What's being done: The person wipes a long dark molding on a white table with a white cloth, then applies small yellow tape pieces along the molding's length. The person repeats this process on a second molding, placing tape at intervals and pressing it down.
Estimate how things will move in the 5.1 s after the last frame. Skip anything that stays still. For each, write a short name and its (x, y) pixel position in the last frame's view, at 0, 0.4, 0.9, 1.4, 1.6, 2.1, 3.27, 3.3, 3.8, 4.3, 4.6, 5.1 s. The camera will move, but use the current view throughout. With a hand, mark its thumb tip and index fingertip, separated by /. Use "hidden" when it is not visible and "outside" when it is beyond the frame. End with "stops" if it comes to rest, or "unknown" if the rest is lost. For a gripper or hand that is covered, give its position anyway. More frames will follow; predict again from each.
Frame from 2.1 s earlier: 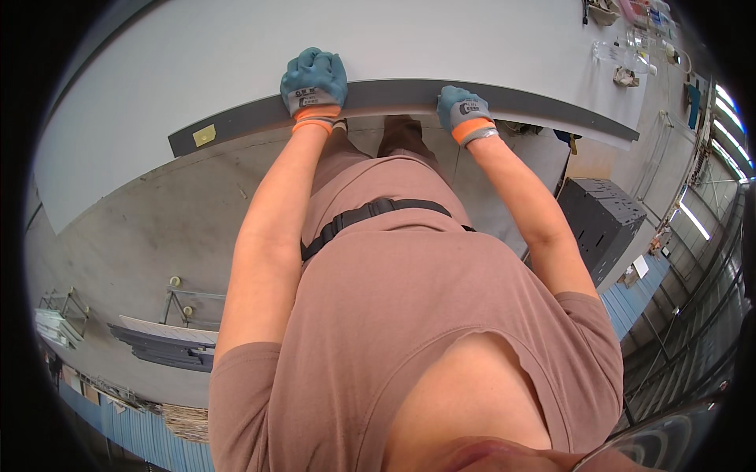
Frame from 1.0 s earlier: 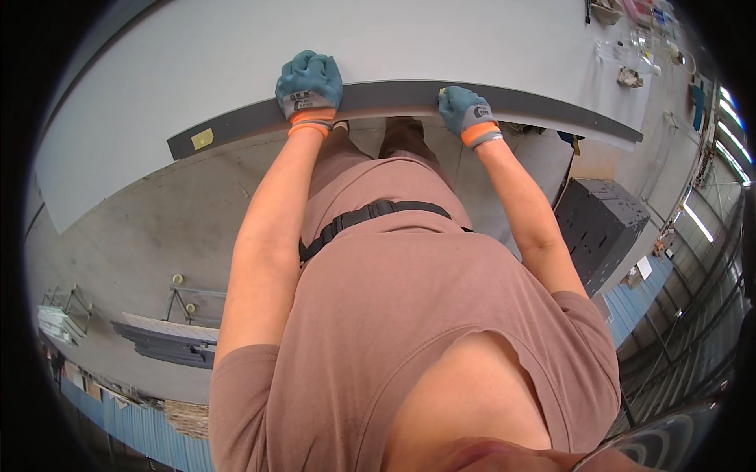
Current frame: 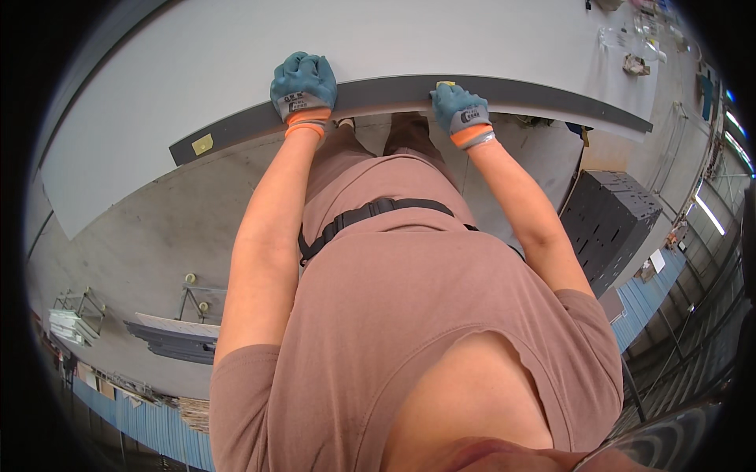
right hand: (434, 93)/(443, 94) (438, 90)/(444, 91) (455, 101)/(453, 91) (438, 119)/(436, 102) (452, 95)/(454, 83) (453, 104)/(455, 98) (446, 92)/(451, 91) (447, 91)/(450, 90) (438, 92)/(449, 95) (441, 86)/(447, 90) (457, 88)/(448, 89) (447, 98)/(451, 92)

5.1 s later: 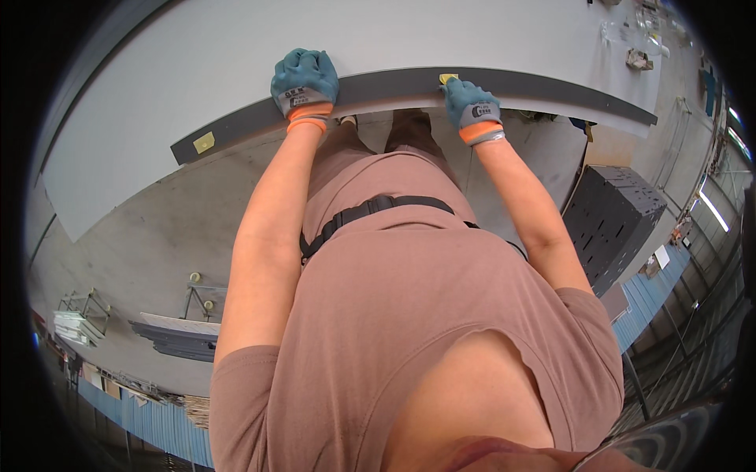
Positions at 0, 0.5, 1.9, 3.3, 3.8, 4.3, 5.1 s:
small yellow tape piece: (448, 78) (444, 78) (445, 78) (451, 78) (453, 80) (457, 81) (494, 83)
right hand: (450, 93)/(454, 86) (453, 92)/(453, 86) (448, 85)/(452, 84) (452, 80)/(451, 84) (456, 84)/(449, 89) (459, 85)/(453, 88) (505, 87)/(495, 86)

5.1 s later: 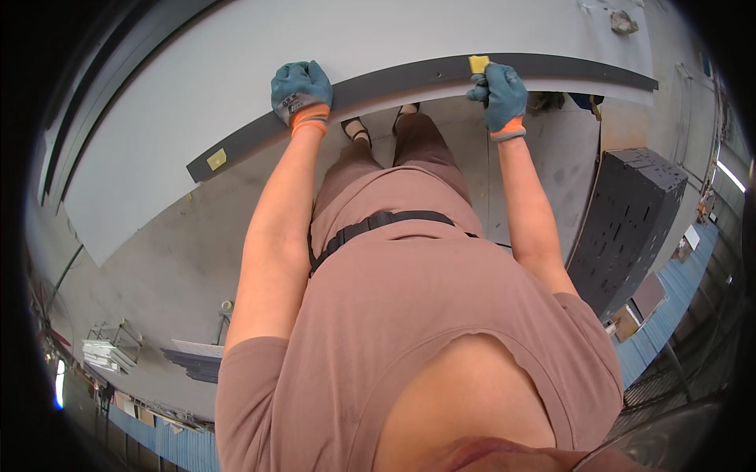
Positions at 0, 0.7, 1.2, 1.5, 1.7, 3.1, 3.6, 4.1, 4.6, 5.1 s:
small yellow tape piece: (478, 64) (426, 122) (393, 150) (330, 144) hidden (191, 152) (205, 144) stops
left hand: (314, 64)/(306, 70) (419, 136)/(416, 126) (384, 150)/(397, 152) (311, 142)/(340, 147) (269, 155)/(287, 159) (186, 154)/(188, 149) (206, 144)/(202, 142) stops
right hand: (492, 66)/(483, 69) (437, 111)/(428, 116) (405, 164)/(398, 153) (351, 151)/(335, 142) (282, 172)/(278, 152) (255, 157)/(254, 148) (248, 148)/(254, 136) (261, 168)/(261, 156) (269, 132)/(278, 129) (265, 165)/(266, 162)

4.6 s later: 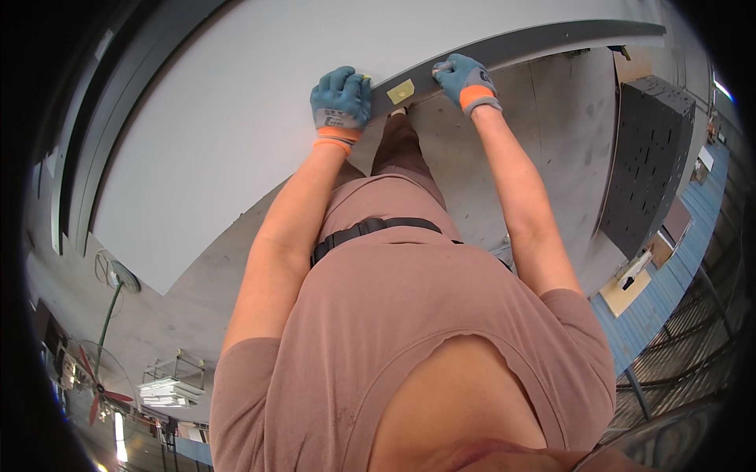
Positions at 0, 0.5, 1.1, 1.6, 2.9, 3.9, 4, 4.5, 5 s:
right hand: (435, 71)/(437, 69) (444, 101)/(435, 100) (425, 125)/(424, 120) (402, 102)/(407, 99) (400, 98)/(405, 95) (393, 91)/(405, 93) stops

